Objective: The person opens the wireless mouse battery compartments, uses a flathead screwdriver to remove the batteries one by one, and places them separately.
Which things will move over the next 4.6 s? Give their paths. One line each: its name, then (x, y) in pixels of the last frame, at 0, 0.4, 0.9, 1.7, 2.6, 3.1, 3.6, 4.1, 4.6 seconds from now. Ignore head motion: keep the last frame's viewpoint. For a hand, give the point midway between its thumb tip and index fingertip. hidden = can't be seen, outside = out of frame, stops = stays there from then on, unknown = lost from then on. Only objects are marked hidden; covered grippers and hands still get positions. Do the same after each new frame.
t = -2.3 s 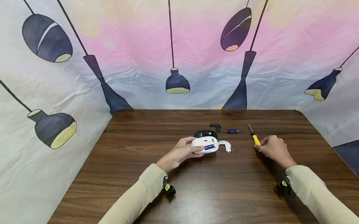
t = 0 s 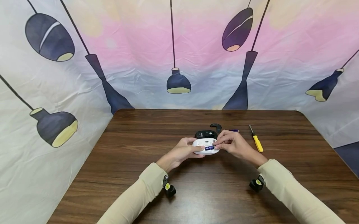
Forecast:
blue AA battery: (210, 148) (210, 148) (210, 148) (210, 147) (209, 146) (213, 145) (223, 140) (235, 142) (239, 144)
right hand: (211, 147) (211, 147) (209, 148) (210, 147) (209, 145) (214, 143) (225, 139) (237, 141) (240, 143)

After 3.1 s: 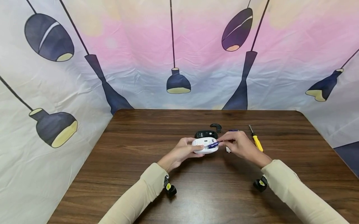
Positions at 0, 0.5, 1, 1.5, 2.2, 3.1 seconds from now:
blue AA battery: (213, 145) (223, 141) (235, 142) (238, 144) stops
right hand: (214, 143) (225, 139) (237, 141) (240, 143) stops

